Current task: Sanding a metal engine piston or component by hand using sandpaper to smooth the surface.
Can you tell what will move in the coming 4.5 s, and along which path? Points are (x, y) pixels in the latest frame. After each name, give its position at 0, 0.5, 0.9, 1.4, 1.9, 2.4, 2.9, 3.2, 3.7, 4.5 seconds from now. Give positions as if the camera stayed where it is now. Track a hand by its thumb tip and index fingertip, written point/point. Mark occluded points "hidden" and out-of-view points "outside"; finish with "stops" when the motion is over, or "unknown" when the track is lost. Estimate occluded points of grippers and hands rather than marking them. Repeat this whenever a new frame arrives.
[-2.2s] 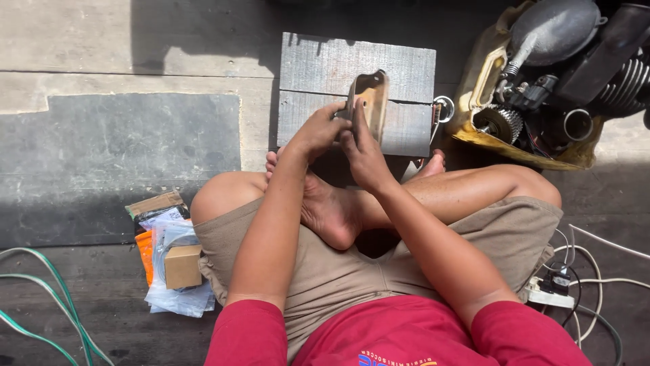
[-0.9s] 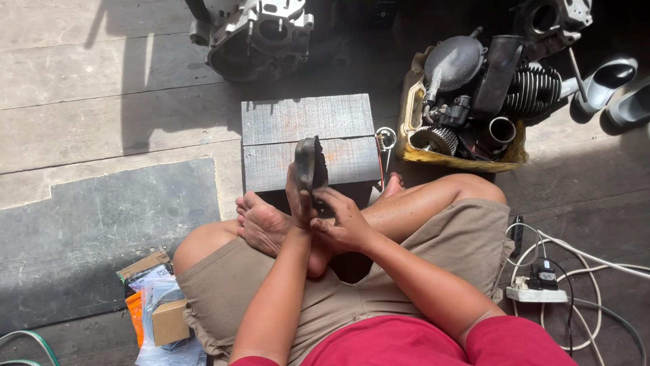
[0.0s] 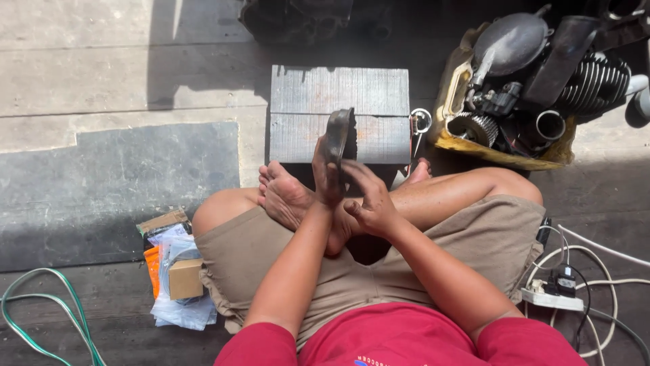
left hand: (329, 169)/(347, 143) (329, 165)/(343, 143) (333, 165)/(344, 141) (349, 168)/(347, 139) (326, 153)/(339, 140) (330, 153)/(345, 137) (341, 160)/(345, 133) (339, 160)/(347, 137) (343, 162)/(347, 134) (324, 162)/(337, 145)
right hand: (345, 211)/(338, 165) (339, 202)/(336, 177) (343, 201)/(336, 173) (346, 189)/(341, 179) (343, 184)/(331, 173) (362, 176)/(341, 169) (347, 193)/(343, 161) (347, 195)/(339, 174) (354, 188)/(343, 165) (352, 184)/(325, 162)

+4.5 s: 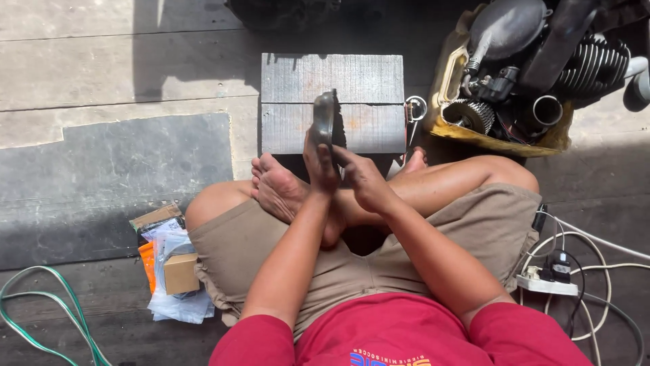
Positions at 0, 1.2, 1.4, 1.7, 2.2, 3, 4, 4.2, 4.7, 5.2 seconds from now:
dark metal engine cover: (327, 127) (339, 122) (346, 132) (328, 124) (336, 129) (339, 131) (338, 128) (338, 132) (327, 124) (331, 131)
reddish-brown sandpaper piece: (340, 165) (355, 163) (372, 165) (350, 169) (331, 146) (327, 124) (328, 157) (327, 153) (336, 161) (348, 172)
left hand: (320, 149)/(333, 131) (345, 147)/(330, 111) (363, 160)/(334, 111) (320, 140)/(320, 119) (300, 133)/(329, 122) (303, 130)/(336, 115) (302, 126)/(329, 118) (305, 128)/(337, 121) (313, 144)/(328, 112) (332, 152)/(327, 106)
right hand: (348, 172)/(321, 149) (380, 142)/(322, 133) (397, 137)/(341, 139) (377, 154)/(331, 152) (327, 182)/(331, 144) (304, 182)/(324, 133) (319, 185)/(318, 141) (348, 166)/(317, 137) (350, 175)/(328, 145) (344, 185)/(338, 160)

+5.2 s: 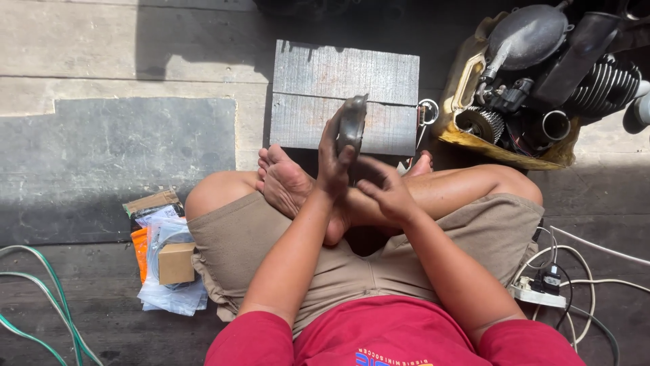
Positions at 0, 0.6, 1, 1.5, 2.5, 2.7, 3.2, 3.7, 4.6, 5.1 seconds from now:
reddish-brown sandpaper piece: (363, 172) (361, 170) (359, 175) (359, 172) (380, 159) (401, 141) (348, 146) (347, 131) (341, 144) (340, 130)
left hand: (354, 151)/(347, 103) (342, 148)/(349, 106) (343, 152)/(346, 110) (331, 145)/(349, 112) (325, 135)/(360, 117) (311, 124)/(353, 114) (316, 119)/(355, 115) (319, 121)/(347, 117) (321, 119)/(340, 118) (314, 127)/(339, 118)
right hand: (359, 185)/(353, 159) (352, 186)/(347, 160) (356, 188)/(346, 163) (362, 194)/(344, 162) (385, 162)/(386, 156) (398, 148)/(395, 136) (347, 165)/(337, 137) (328, 178)/(330, 136) (340, 172)/(335, 137) (322, 181)/(328, 131)

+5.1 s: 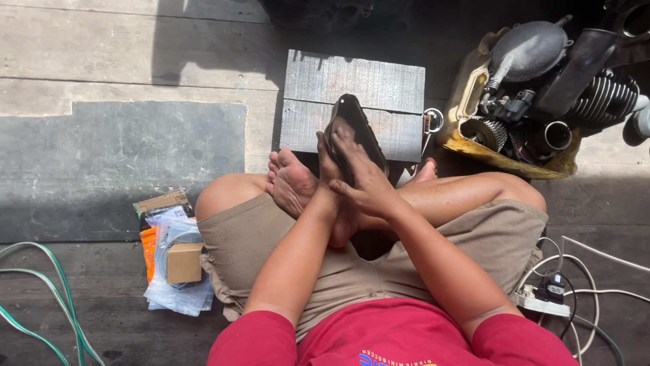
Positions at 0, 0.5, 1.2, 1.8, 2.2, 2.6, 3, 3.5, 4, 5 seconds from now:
reddish-brown sandpaper piece: (344, 135) (344, 163) (338, 140) (345, 143) (347, 132) (343, 156) (350, 129) (352, 133) (352, 135) (343, 139)
right hand: (327, 184)/(332, 136) (336, 197)/(331, 143) (340, 164)/(352, 115) (336, 182)/(340, 126) (329, 174)/(341, 121) (329, 186)/(338, 137) (327, 190)/(341, 139) (326, 176)/(343, 132) (322, 185)/(343, 133) (314, 186)/(330, 136)

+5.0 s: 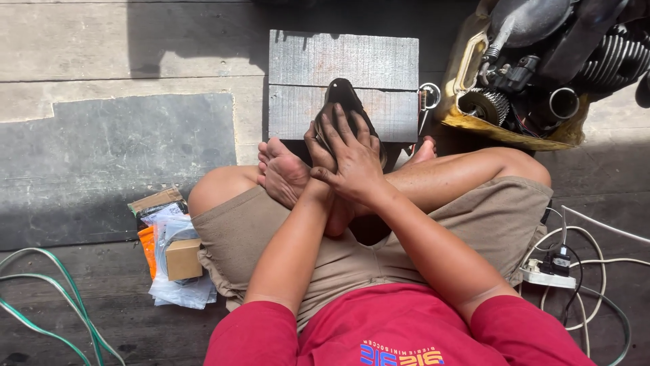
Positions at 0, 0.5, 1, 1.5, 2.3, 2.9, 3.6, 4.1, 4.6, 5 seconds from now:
dark metal engine cover: (347, 122) (347, 126) (346, 126) (345, 127) (353, 124) (347, 120) (374, 115) (358, 111) (359, 120) (359, 130)
reddish-brown sandpaper piece: (336, 124) (331, 127) (331, 121) (329, 120) (355, 170) (360, 166) (405, 132) (399, 109) (382, 100) (369, 100)
left hand: (313, 126)/(339, 114) (311, 131)/(333, 113) (309, 125)/(324, 111) (309, 160)/(320, 121) (329, 121)/(351, 105) (329, 121)/(348, 113) (354, 111)/(361, 108) (354, 112)/(349, 120) (360, 119)/(349, 117) (355, 120)/(348, 116)
right hand: (308, 175)/(323, 121) (317, 182)/(322, 127) (313, 171)/(320, 116) (311, 166)/(319, 116) (343, 200)/(345, 155) (353, 173)/(349, 158) (400, 119)/(402, 109) (405, 118)/(403, 103) (391, 114)/(381, 96) (377, 121)/(364, 104)

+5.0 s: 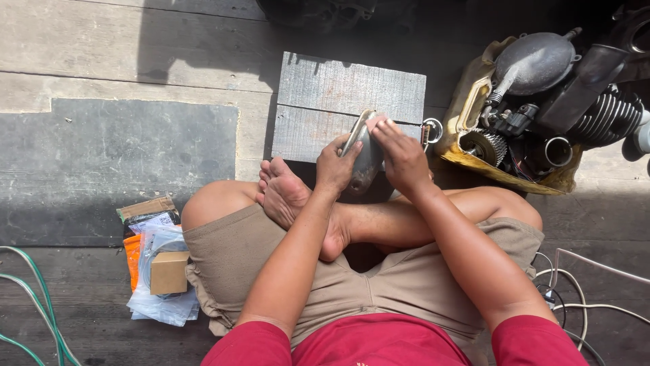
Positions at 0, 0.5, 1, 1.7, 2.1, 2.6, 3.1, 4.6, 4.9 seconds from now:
dark metal engine cover: (364, 153) (365, 154) (367, 154) (360, 130) (361, 131) (364, 133) (367, 137) (380, 138) (382, 139)
reddish-brown sandpaper piece: (377, 125) (386, 127) (373, 134) (383, 131) (383, 133) (386, 133) (389, 118) (395, 123) (394, 120)
left hand: (361, 143)/(353, 137) (353, 142)/(352, 138) (356, 142)/(355, 137) (368, 135)/(351, 113) (358, 162)/(347, 121) (361, 165)/(351, 124) (364, 166)/(354, 125) (367, 164)/(365, 130) (369, 164)/(366, 130)
right hand: (383, 146)/(372, 129) (378, 154)/(381, 126) (377, 153)/(366, 135) (380, 151)/(376, 126) (372, 163)/(377, 130) (367, 176)/(381, 130) (369, 160)/(381, 115) (393, 125)/(389, 105) (390, 123)/(387, 108)

